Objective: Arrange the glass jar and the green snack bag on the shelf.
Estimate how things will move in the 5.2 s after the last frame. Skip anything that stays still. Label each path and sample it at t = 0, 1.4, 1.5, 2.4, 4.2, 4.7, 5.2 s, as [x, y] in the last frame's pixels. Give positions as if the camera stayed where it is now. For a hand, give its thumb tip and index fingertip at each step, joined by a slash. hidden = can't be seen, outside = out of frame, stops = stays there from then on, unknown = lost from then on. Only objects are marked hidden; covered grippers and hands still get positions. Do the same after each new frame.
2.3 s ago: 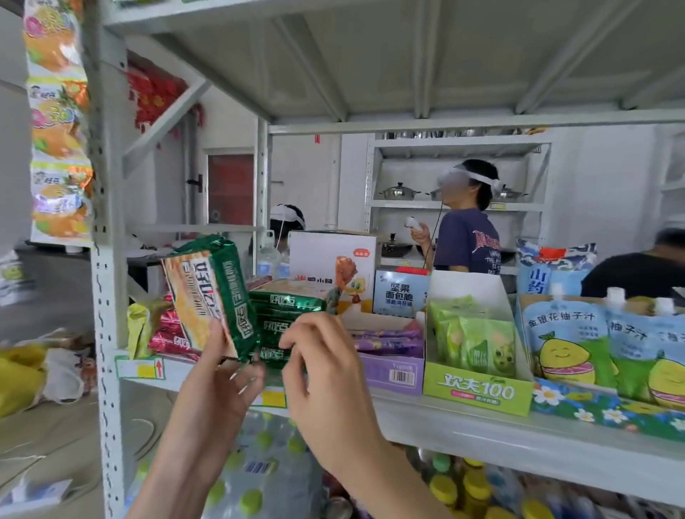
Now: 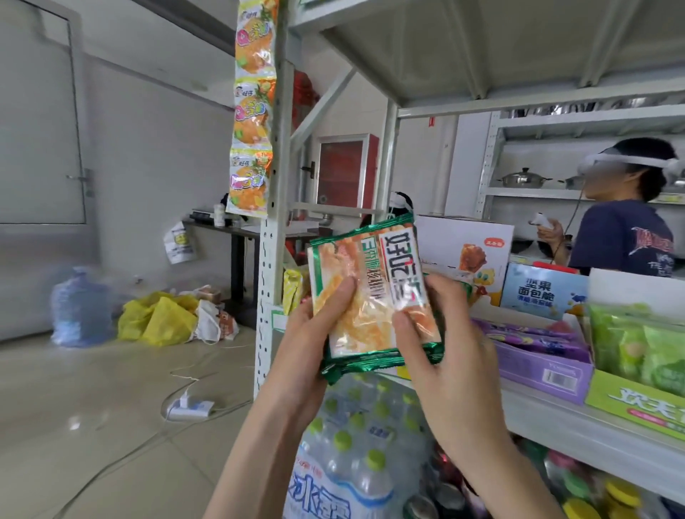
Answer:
green cracker packet: [372, 297] [431, 344] [445, 349] [481, 402] [415, 373] [415, 379] [407, 355]
green cracker packet: hidden [573, 317] [609, 321] [474, 329] [401, 323] [416, 354] [399, 324]
green cracker packet: hidden hidden hidden hidden [464, 268] [407, 296] [393, 277]
left hand: [357, 280]/[352, 284] [403, 307]/[427, 317] [419, 311]/[440, 323] [484, 289]/[468, 312] [378, 276]/[389, 288] [358, 278]/[417, 289] [337, 268]/[404, 282]
right hand: [401, 313]/[411, 281] [652, 355]/[650, 341] outside/[669, 342] [519, 384]/[518, 320] [497, 288]/[482, 280] [448, 331]/[432, 311] [434, 300]/[437, 246]

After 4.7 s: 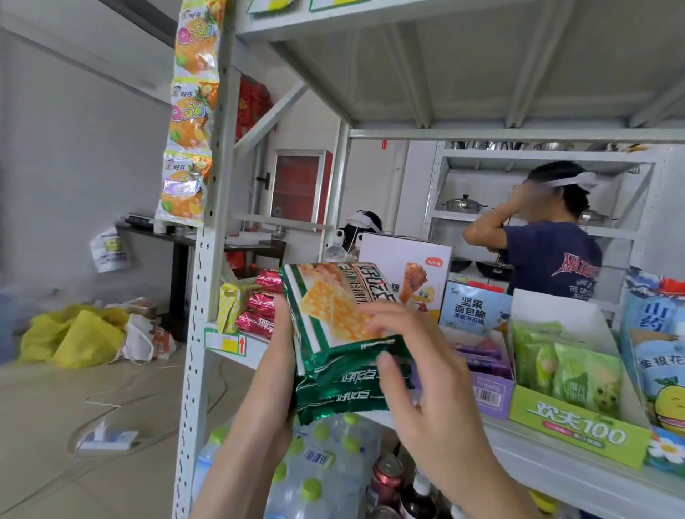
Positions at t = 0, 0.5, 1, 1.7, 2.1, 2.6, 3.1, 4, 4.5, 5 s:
green cracker packet: [345, 403] [340, 377] [303, 365] [278, 356] [268, 353] [260, 351] [289, 367] [351, 416] [328, 402] [318, 380]
green cracker packet: [348, 376] [334, 344] [298, 337] [270, 327] [260, 324] [250, 324] [285, 337] [349, 387] [335, 371] [325, 344]
green cracker packet: [340, 316] [328, 296] [288, 286] [253, 278] [238, 276] [228, 274] [271, 284] [348, 357] [339, 342] [332, 316]
green cracker packet: hidden hidden hidden [347, 359] [327, 358] [391, 318] [435, 281] [365, 303] [362, 297] [357, 284]
left hand: [291, 295]/[352, 308] [269, 284]/[341, 300] [221, 278]/[305, 295] [187, 270]/[261, 265] [172, 268]/[245, 262] [159, 267]/[237, 259] [208, 276]/[289, 291] [315, 316]/[360, 334] [297, 316]/[336, 339] [291, 321]/[302, 344]
right hand: [380, 351]/[365, 331] [367, 320]/[371, 264] [341, 361]/[364, 349] [391, 335]/[387, 336] [331, 385]/[341, 340] [415, 317]/[411, 312] [429, 301]/[455, 280] [435, 349]/[391, 283] [329, 393]/[382, 278] [335, 363]/[387, 271]

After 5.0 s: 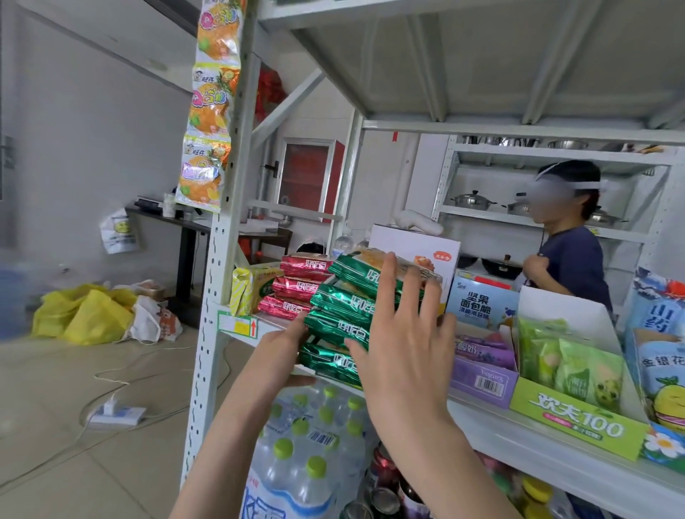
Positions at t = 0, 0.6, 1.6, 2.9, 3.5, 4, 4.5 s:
green cracker packet: [330, 364] [340, 363] [359, 342] [377, 348] stops
green cracker packet: [337, 330] [345, 332] [361, 312] hidden hidden [376, 320] [376, 320]
green cracker packet: [346, 303] [351, 306] [366, 289] [382, 296] stops
green cracker packet: [369, 274] [371, 275] [387, 265] [394, 271] stops
red cracker packet: [307, 266] [307, 266] [307, 266] [285, 267] [257, 266] [280, 324] [464, 369]
left hand: [305, 307]/[314, 329] [317, 360]/[315, 333] [325, 337]/[325, 311] [280, 324]/[279, 301] [257, 305]/[280, 309] [264, 297]/[297, 308] [388, 284]/[400, 317]
right hand: [346, 348]/[401, 262] [348, 346]/[394, 269] [357, 314]/[399, 247] [305, 305]/[299, 255] [293, 281]/[275, 252] [321, 392]/[288, 346] [472, 380]/[448, 342]

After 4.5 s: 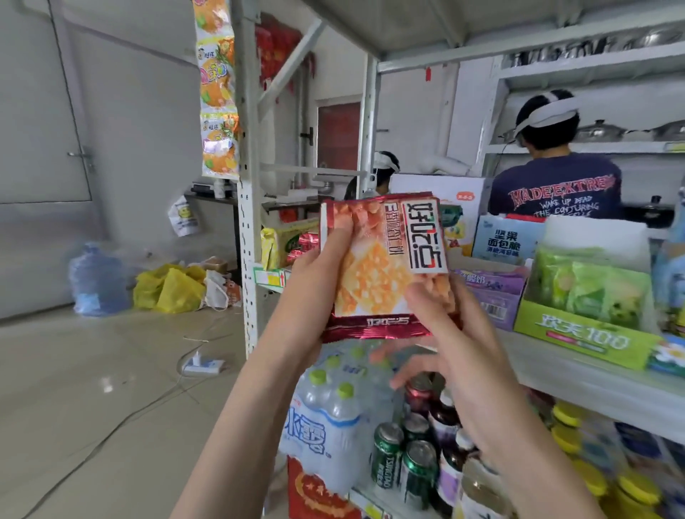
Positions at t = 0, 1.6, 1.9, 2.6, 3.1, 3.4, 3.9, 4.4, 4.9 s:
red cracker packet: [385, 265] [324, 226] [281, 211] [289, 217] [273, 215] [207, 253] [186, 258] [191, 262] [199, 263]
red cracker packet: [308, 240] [308, 240] [308, 240] [308, 240] [308, 240] [308, 240] [310, 239] [311, 238] [296, 204]
left hand: [353, 214]/[379, 246] [313, 224]/[307, 205] [267, 228]/[263, 216] [292, 254]/[293, 224] [254, 251]/[287, 261] [193, 238]/[232, 242] [167, 238]/[189, 240] [174, 244]/[196, 247] [187, 242]/[209, 247]
right hand: [418, 284]/[411, 260] [341, 255]/[358, 246] [298, 223]/[302, 226] [294, 255]/[300, 237] [307, 232]/[302, 208] [232, 281]/[212, 244] [319, 245]/[329, 229] [287, 249]/[327, 217] [278, 199]/[294, 210]

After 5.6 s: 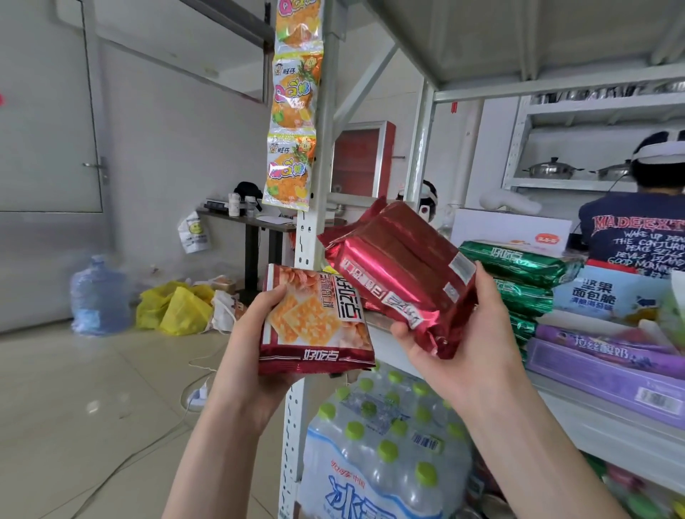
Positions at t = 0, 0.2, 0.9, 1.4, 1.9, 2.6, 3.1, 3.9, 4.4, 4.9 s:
red cracker packet: [316, 320] [328, 320] [317, 344] [260, 339] [264, 348] [277, 362] [315, 378] [330, 346] [352, 331] [340, 341]
red cracker packet: [400, 274] [404, 254] [327, 288] [255, 289] [262, 297] [279, 311] [313, 358] [328, 324] [344, 304] [345, 315]
red cracker packet: [371, 302] [371, 302] [371, 302] [385, 295] [372, 299] [386, 226] [332, 300] [358, 285] [350, 272] [358, 271]
left hand: [293, 286]/[317, 289] [304, 285]/[327, 287] [266, 277]/[327, 277] [206, 280]/[252, 282] [212, 288]/[256, 290] [231, 288]/[271, 293] [301, 296]/[339, 302] [307, 310]/[340, 320] [334, 323]/[345, 328] [329, 305]/[361, 311]
right hand: [461, 260]/[423, 259] [480, 231]/[431, 230] [282, 331]/[298, 276] [373, 302]/[390, 295] [363, 311]/[383, 291] [381, 239]/[407, 223] [303, 360]/[330, 290] [346, 317]/[358, 283] [340, 276]/[358, 250] [325, 324]/[341, 262]

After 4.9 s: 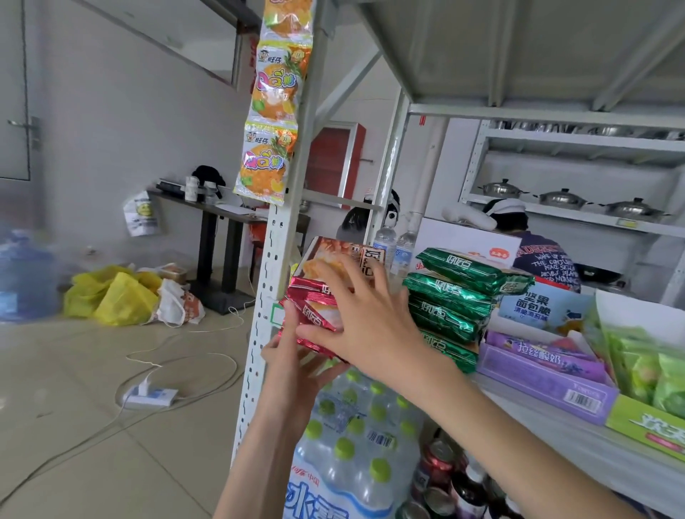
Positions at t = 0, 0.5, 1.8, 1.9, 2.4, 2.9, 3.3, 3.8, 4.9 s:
red cracker packet: [310, 340] [303, 336] [359, 313] stops
red cracker packet: [318, 315] [309, 309] [361, 290] stops
red cracker packet: [334, 272] [343, 273] [371, 266] stops
long yellow striped biscuit pack: [311, 279] [311, 279] [311, 279] [311, 279] [311, 279] [288, 286] [273, 291] [268, 343] outside
left hand: [301, 304]/[331, 311] [315, 315]/[315, 307] [350, 336]/[332, 298] [347, 331]/[340, 300] [378, 333]/[379, 309] [268, 332]/[283, 333] [240, 331]/[257, 336] [268, 299]/[315, 321] [498, 323]/[502, 336]
right hand: [297, 322]/[316, 261] [316, 315]/[343, 264] [377, 248]/[397, 221] [410, 243]/[442, 218] [419, 262]/[437, 224] [291, 282]/[301, 266] [314, 313]/[303, 312] [283, 446]/[276, 389] outside

